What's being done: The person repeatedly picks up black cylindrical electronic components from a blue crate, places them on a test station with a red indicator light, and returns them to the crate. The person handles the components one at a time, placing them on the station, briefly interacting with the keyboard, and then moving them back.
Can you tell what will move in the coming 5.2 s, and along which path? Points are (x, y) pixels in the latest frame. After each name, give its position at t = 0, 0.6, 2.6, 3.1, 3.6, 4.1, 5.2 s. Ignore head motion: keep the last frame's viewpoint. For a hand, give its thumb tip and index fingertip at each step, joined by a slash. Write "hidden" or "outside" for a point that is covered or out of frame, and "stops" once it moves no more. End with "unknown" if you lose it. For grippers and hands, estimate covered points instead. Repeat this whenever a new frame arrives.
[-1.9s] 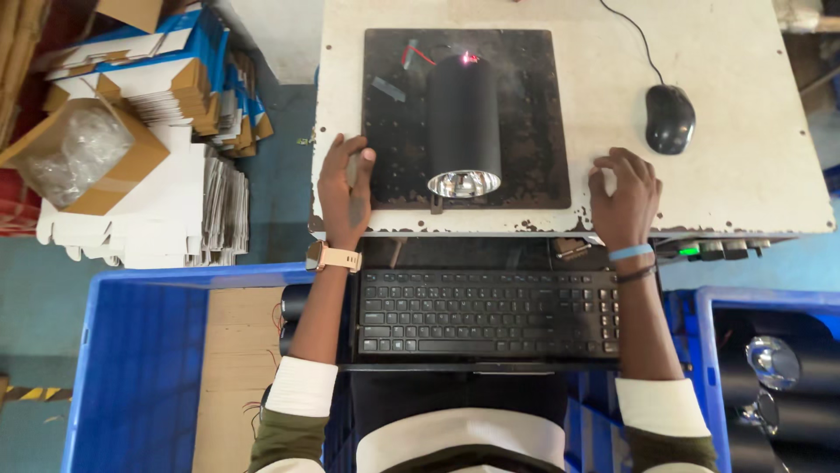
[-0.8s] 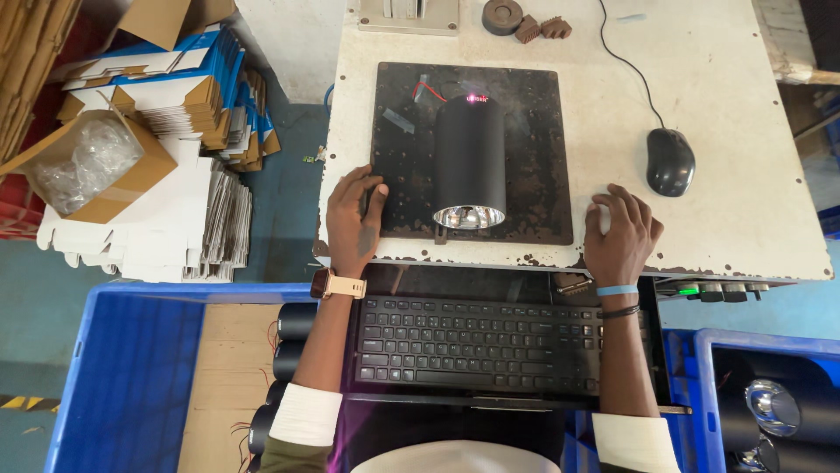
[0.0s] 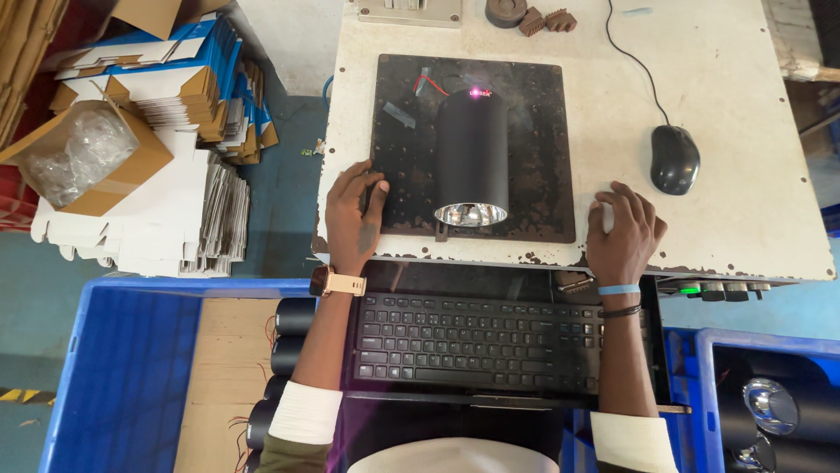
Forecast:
black cylindrical lamp: (471, 156) (471, 156) (300, 386) (273, 387) stops
thin black support bar: hidden hidden hidden (438, 182) (448, 169) (449, 167) (444, 171)
left hand: (384, 183)/(380, 175) (387, 175)/(382, 167) (301, 357)/(256, 374) (442, 203)/(419, 187) (456, 165)/(436, 158) (458, 166)/(435, 158) (458, 174)/(437, 149)

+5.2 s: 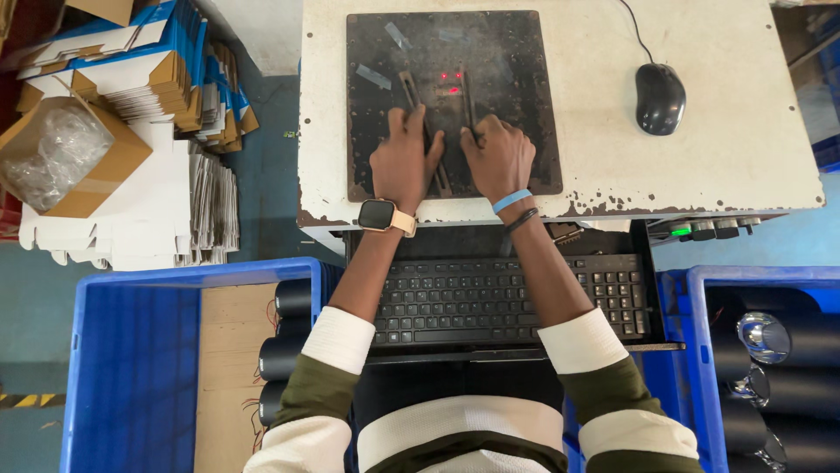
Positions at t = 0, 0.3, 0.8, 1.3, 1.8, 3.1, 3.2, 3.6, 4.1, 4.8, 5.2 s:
black cylindrical lamp: hidden hidden hidden hidden hidden outside (807, 217) (454, 109) stops
thin black support bar: (470, 121) (468, 122) (469, 125) (471, 133) (474, 142) (474, 142) (474, 142) hidden hidden hidden hidden
left hand: (439, 133)/(416, 109) (438, 135)/(425, 109) (438, 135)/(430, 109) (434, 137)/(424, 109) (376, 148)/(364, 144) (426, 137)/(414, 116) (426, 133)/(415, 114) (414, 120)/(412, 112) (443, 173)/(408, 121) (443, 169)/(407, 123) (449, 169)/(402, 125)
right hand: (465, 129)/(480, 140) (463, 130)/(477, 143) (463, 132)/(476, 146) (481, 164)/(486, 159) outside outside (791, 299)/(777, 244) (430, 161)/(504, 86) (467, 165)/(500, 104) (469, 171)/(501, 114) (535, 312)/(546, 297)

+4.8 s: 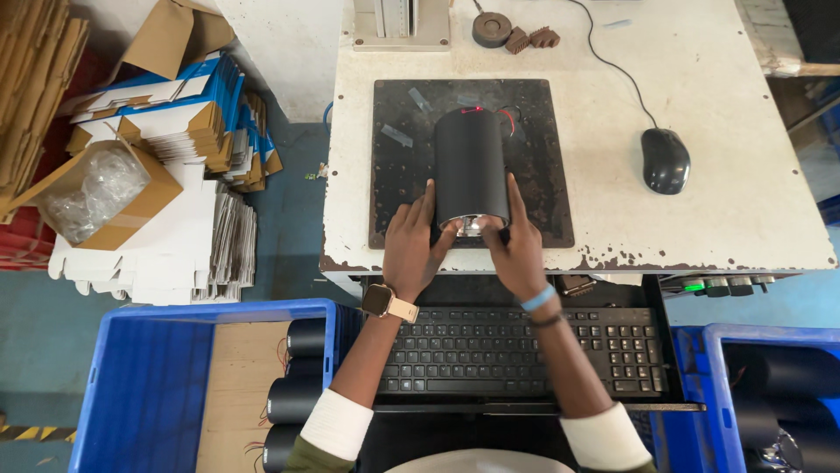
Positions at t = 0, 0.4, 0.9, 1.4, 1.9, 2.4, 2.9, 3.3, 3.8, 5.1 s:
black cylindrical lamp: (470, 171) (471, 170) (471, 171) (471, 171) (471, 171) (471, 171) (471, 171) (471, 171) (471, 171) (244, 343)
left hand: (459, 224)/(426, 180) (465, 224)/(421, 182) (427, 213)/(391, 162) (379, 185)/(360, 178) (375, 188)/(361, 180) (374, 187)/(363, 181) (375, 188)/(364, 182) (374, 189)/(364, 183) (376, 189)/(365, 184) (225, 316)/(183, 360)
right hand: (484, 226)/(515, 176) (549, 368)/(559, 352) (584, 293)/(594, 308) (570, 202)/(578, 204) (572, 204)/(578, 206) (572, 203)/(577, 205) (571, 204)/(578, 205) (572, 204)/(577, 206) (572, 204)/(577, 206) (598, 196)/(596, 197)

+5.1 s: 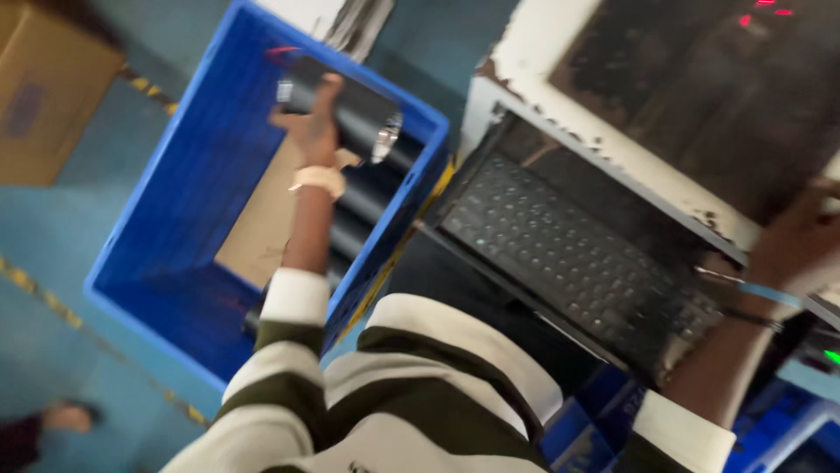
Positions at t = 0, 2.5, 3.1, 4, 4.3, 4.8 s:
black cylindrical lamp: (341, 110) hidden (375, 148) stops
black cylindrical lamp: hidden outside (738, 69) (710, 56) stops
right hand: (812, 197)/(805, 197) outside (657, 245)/outside (682, 124)/(771, 93) stops

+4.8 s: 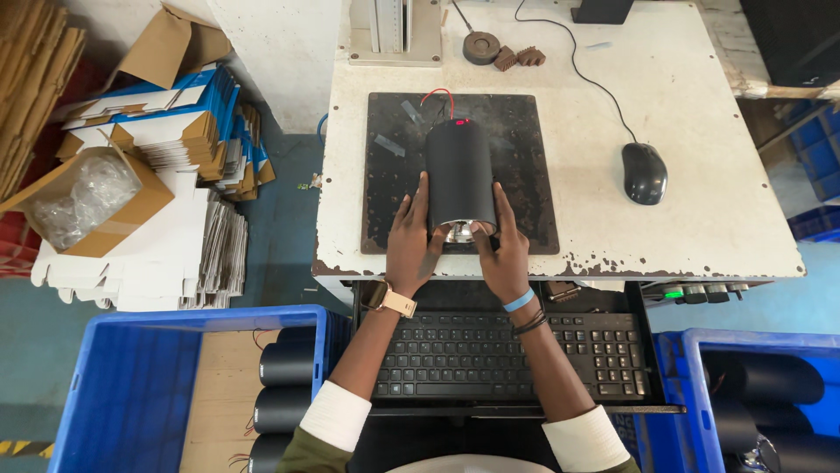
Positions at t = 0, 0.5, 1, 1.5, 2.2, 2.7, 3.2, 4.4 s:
left hand: (451, 222)/(419, 173) (461, 227)/(403, 172) (361, 196)/(317, 170) (362, 205)/(342, 196) (359, 206)/(343, 197) (359, 205)/(343, 197) (358, 206)/(344, 197) (514, 172)/(438, 107)
right hand: (470, 223)/(500, 182) (541, 367)/(548, 357) (539, 322)/(540, 310) outside/(626, 434) (510, 285)/(487, 258) (543, 203)/(542, 196) (541, 203)/(540, 195) (545, 201)/(548, 196)

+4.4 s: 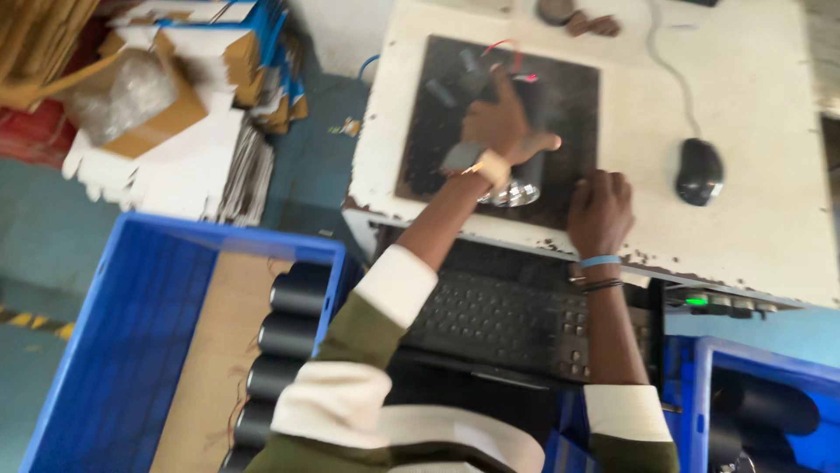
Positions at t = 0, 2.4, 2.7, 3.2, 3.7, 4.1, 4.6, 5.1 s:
black cylindrical lamp: (514, 142) hidden (286, 271) stops
black cylindrical lamp: hidden outside (702, 300) (491, 139) (496, 140) stops
left hand: (562, 143)/(498, 59) (438, 120)/(420, 90) (552, 302)/(573, 211) (470, 190)/(457, 132) (472, 188)/(452, 133) (476, 182)/(454, 133) stops
right hand: (584, 181)/(589, 177) outside (690, 337)/(762, 292) (466, 156)/(539, 117) (502, 194)/(541, 138) stops

